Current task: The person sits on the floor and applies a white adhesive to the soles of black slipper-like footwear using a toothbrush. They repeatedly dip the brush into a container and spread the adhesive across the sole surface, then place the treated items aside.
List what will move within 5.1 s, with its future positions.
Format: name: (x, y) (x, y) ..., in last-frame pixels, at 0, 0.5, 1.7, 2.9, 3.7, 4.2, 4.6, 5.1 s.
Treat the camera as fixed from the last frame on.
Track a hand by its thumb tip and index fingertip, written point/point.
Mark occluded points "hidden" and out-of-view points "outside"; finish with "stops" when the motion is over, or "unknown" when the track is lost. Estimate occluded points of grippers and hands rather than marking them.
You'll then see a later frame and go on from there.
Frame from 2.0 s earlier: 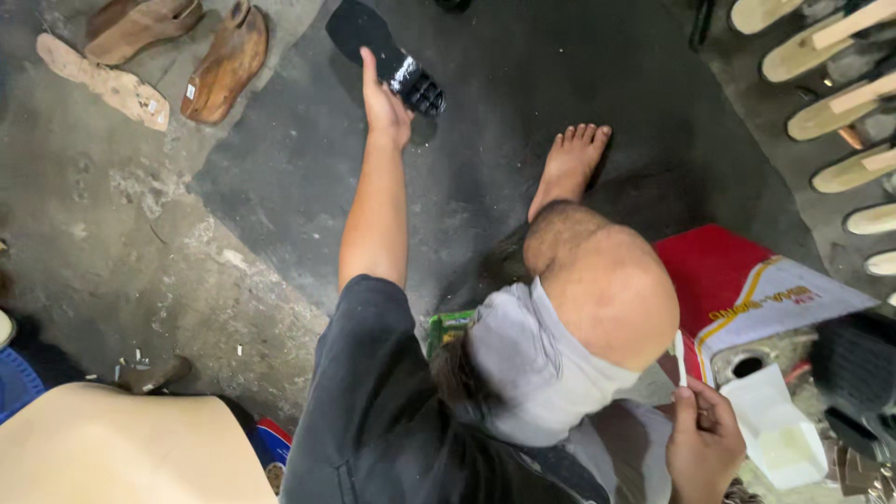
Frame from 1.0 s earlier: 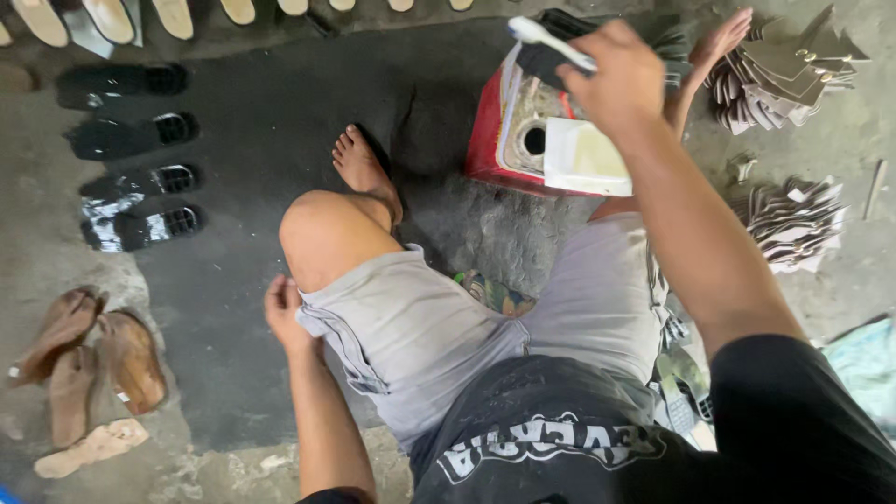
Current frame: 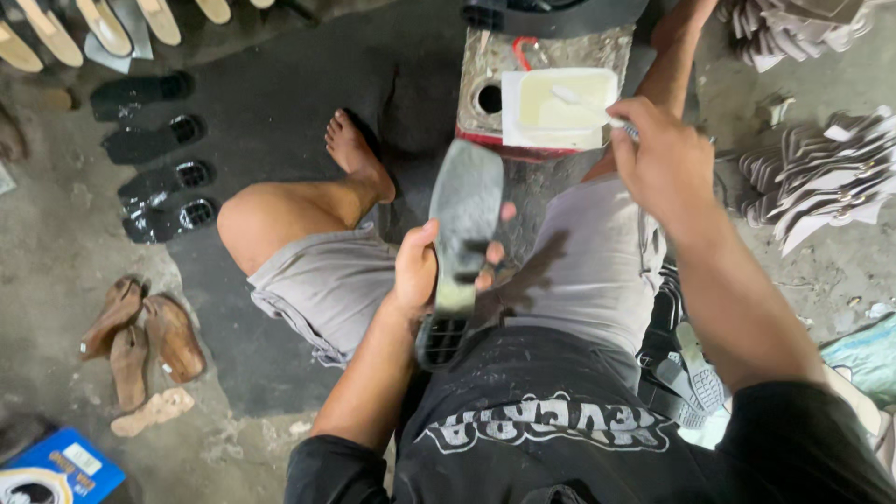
white and blue toothbrush: (595, 111) (616, 149) (540, 201) (595, 124) (542, 170) (533, 192) (506, 272) (523, 272)
black slipper sole: (461, 252) (456, 258) (481, 272) (479, 268) (492, 213) (507, 226) (472, 194) (465, 196)
left hand: (433, 224)/(497, 199) (379, 219)/(469, 196) (385, 233)/(496, 213) (418, 233)/(490, 225) (379, 210)/(489, 175) (385, 232)/(498, 192) (352, 237)/(451, 158) (341, 229)/(447, 167)
right hand: (613, 129)/(621, 109) (641, 160)/(636, 150) (563, 218)/(558, 203) (617, 143)/(612, 134) (562, 194)/(560, 181) (567, 201)/(563, 193) (530, 271)/(528, 265) (552, 263)/(549, 253)

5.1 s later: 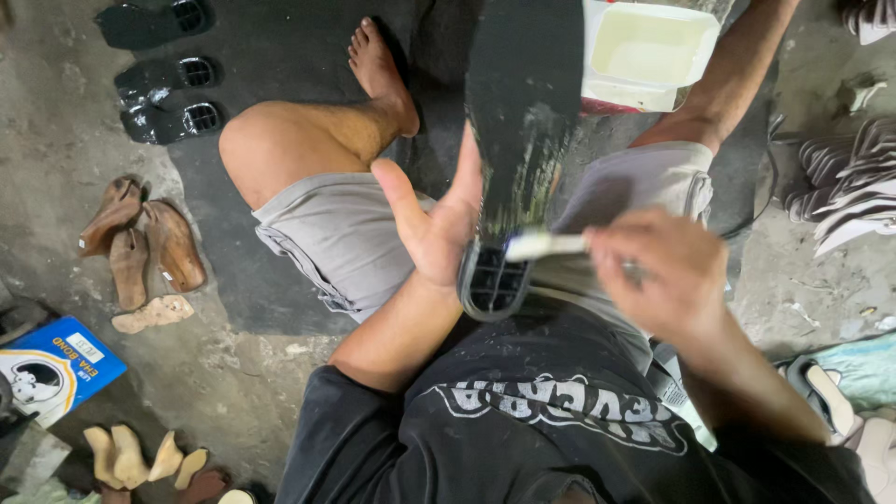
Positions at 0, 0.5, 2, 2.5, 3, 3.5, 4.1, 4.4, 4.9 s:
white and blue toothbrush: (567, 244) (662, 228) (611, 208) (602, 215) (548, 286) (588, 125) (576, 151) (573, 151) (651, 90)
black slipper sole: (515, 147) (522, 101) (421, 131) (445, 269) (457, 257) (311, 250) (244, 162) (181, 68) (180, 27)
left hand: (367, 168)/(499, 108) (516, 227)/(526, 131) (497, 242)/(497, 150) (532, 226)/(523, 195) (538, 222)/(507, 209) (470, 230)/(407, 152) (275, 164)/(266, 128) (206, 88)/(206, 70) (312, 117)/(310, 108)
right hand: (602, 238)/(603, 227) (590, 249)/(595, 211) (635, 210)/(643, 204) (626, 221)/(632, 213) (579, 268)/(584, 259) (604, 147)/(608, 133) (591, 169)/(593, 155) (588, 174)/(589, 160) (633, 108)/(659, 92)

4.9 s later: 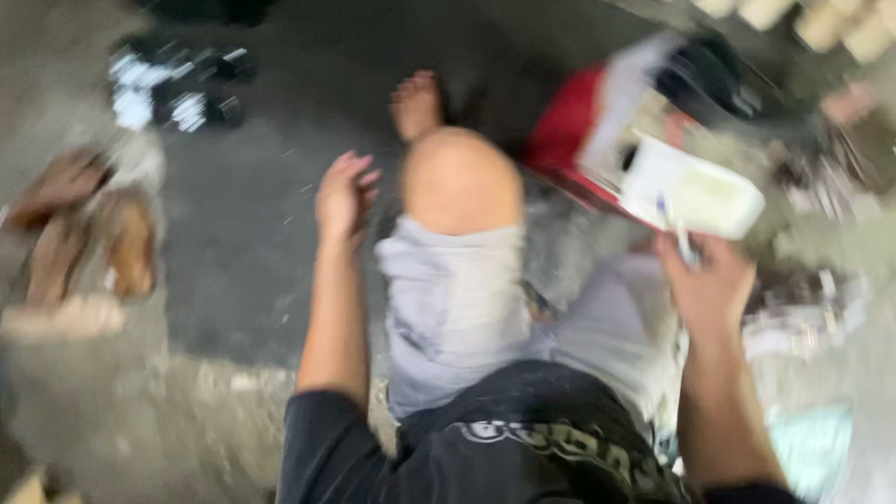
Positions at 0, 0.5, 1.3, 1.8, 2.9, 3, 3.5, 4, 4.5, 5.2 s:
white and blue toothbrush: (680, 238) (821, 121) (804, 331) (733, 223) (729, 267) (700, 292) (692, 322) (726, 285) (742, 234) (657, 322)
black slipper sole: (272, 51) (294, 16) stops
black slipper sole: hidden (751, 96) (724, 316) (562, 325) (647, 346) (642, 340) (635, 336) (616, 346) (571, 329) (645, 304)
left hand: (362, 164)/(354, 152) (351, 229)/(330, 204) (672, 348)/(734, 249) (566, 275)/(599, 278) (588, 286)/(656, 255) (572, 276)/(656, 250) (564, 277)/(644, 247) (528, 278)/(636, 268) (539, 263)/(593, 277) (546, 251)/(656, 258)
right hand: (666, 248)/(683, 239) (788, 141)/(816, 130) (752, 317)/(798, 307) (749, 239)/(747, 230) (735, 293)/(739, 286) (715, 305)/(719, 299) (711, 331)/(719, 322) (747, 303)/(752, 296) (761, 262)/(759, 256) (682, 332)/(680, 316)

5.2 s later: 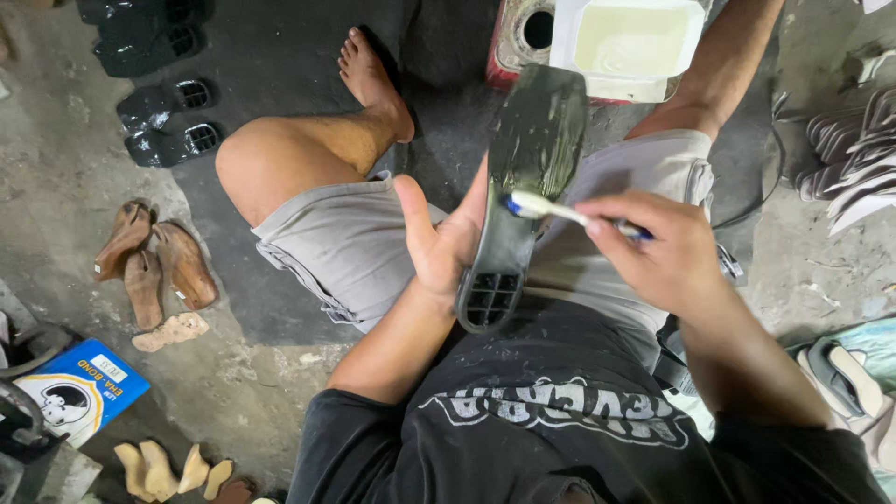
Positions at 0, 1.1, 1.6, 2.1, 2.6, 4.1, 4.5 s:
white and blue toothbrush: (571, 214) (545, 264) (597, 277) (651, 116) (667, 100) (550, 281) (524, 165)
black slipper sole: (521, 199) (514, 191) (482, 163) (485, 138) (464, 136) (432, 265) (411, 277)
left hand: (385, 175)/(518, 141) (374, 195)/(500, 116) (356, 177)/(438, 92) (485, 218)/(507, 158) (470, 210)/(497, 161) (503, 229)/(459, 227) (491, 222)/(464, 207)
right hand: (603, 218)/(597, 200) (580, 259)/(571, 246) (570, 294)/(574, 252) (647, 130)/(672, 96) (697, 107)/(694, 101) (569, 264)/(574, 253) (552, 181)/(559, 174)

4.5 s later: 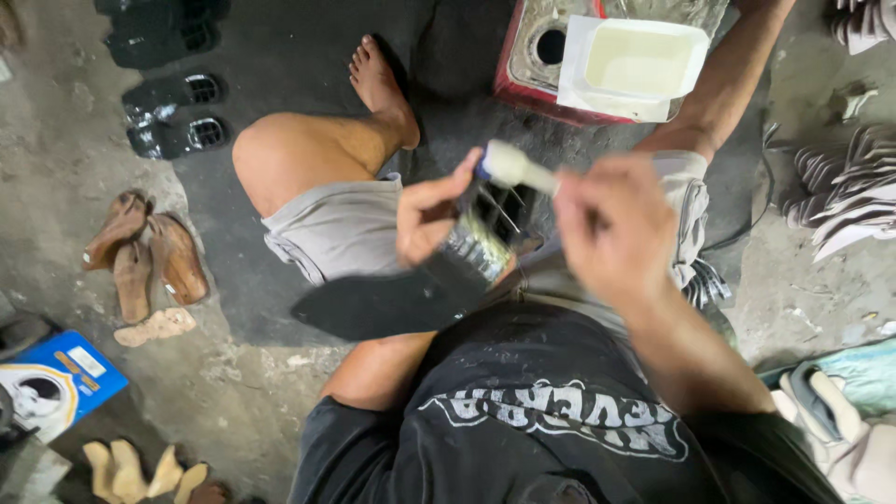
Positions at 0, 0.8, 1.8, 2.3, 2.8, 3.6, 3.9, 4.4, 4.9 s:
white and blue toothbrush: (539, 178) (557, 164) outside outside (707, 284) (704, 109) (606, 186) (613, 142) (608, 156)
black slipper sole: (427, 277) (244, 178) (176, 63) stops
black slipper sole: hidden hidden outside outside (604, 132) (504, 237) (529, 226) (537, 244) (519, 238)
left hand: (502, 231)/(479, 214) (231, 177)/(249, 148) (242, 161)/(211, 145) (383, 161)/(335, 126) (647, 173)/(548, 78) (431, 177)/(524, 163) (438, 169)/(528, 129) (444, 177)/(551, 148) (427, 183)/(535, 170)
right hand: (564, 196)/(572, 189) (571, 191)/(575, 181) outside outside (640, 224)/(672, 211) (739, 120)/(733, 115) (627, 198)/(627, 175) (634, 176)/(634, 166) (633, 184)/(628, 166)

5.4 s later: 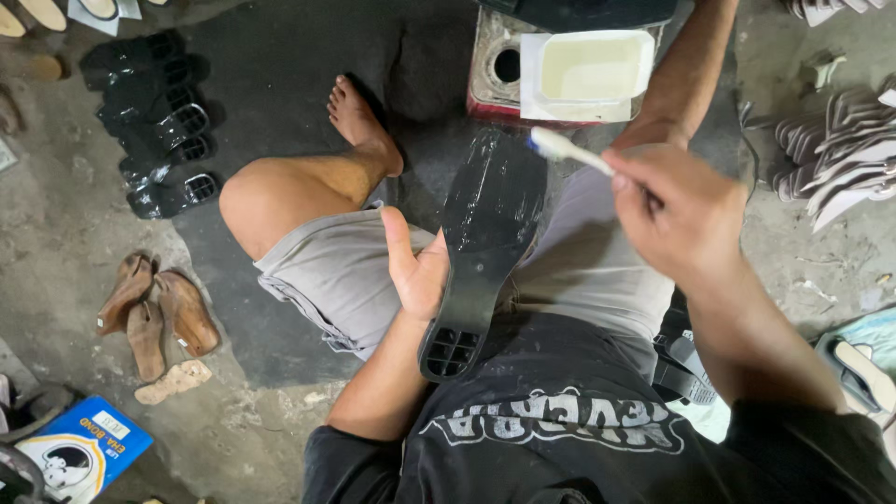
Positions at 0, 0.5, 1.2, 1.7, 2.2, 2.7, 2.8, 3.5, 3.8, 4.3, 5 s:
white and blue toothbrush: (588, 158) (573, 206) (629, 155) (535, 229) (530, 232) (552, 195) (530, 252) (592, 276) (609, 217) (614, 77) (575, 205)
black slipper sole: (482, 255) (463, 216) (482, 186) (507, 188) (497, 172) (506, 174) (488, 174) (453, 151) (472, 140) (434, 132) (448, 136)
left hand: (384, 213)/(491, 191) (398, 176)/(470, 157) (373, 204)/(471, 157) (379, 219)/(484, 161) (360, 250)/(465, 160) (359, 232)/(482, 161) (345, 227)/(466, 156) (362, 202)/(450, 133) (498, 254)/(487, 162) (457, 216)/(470, 175) (477, 240)/(483, 197)
right hand: (618, 173)/(612, 155) (600, 207)/(593, 197) (648, 168)/(641, 152) (561, 227)/(554, 216) (560, 234)/(555, 225) (576, 214)/(575, 204) (558, 241)/(561, 234) (542, 288)/(545, 243) (564, 248)/(565, 217) (652, 87)/(646, 84) (598, 208)/(596, 196)

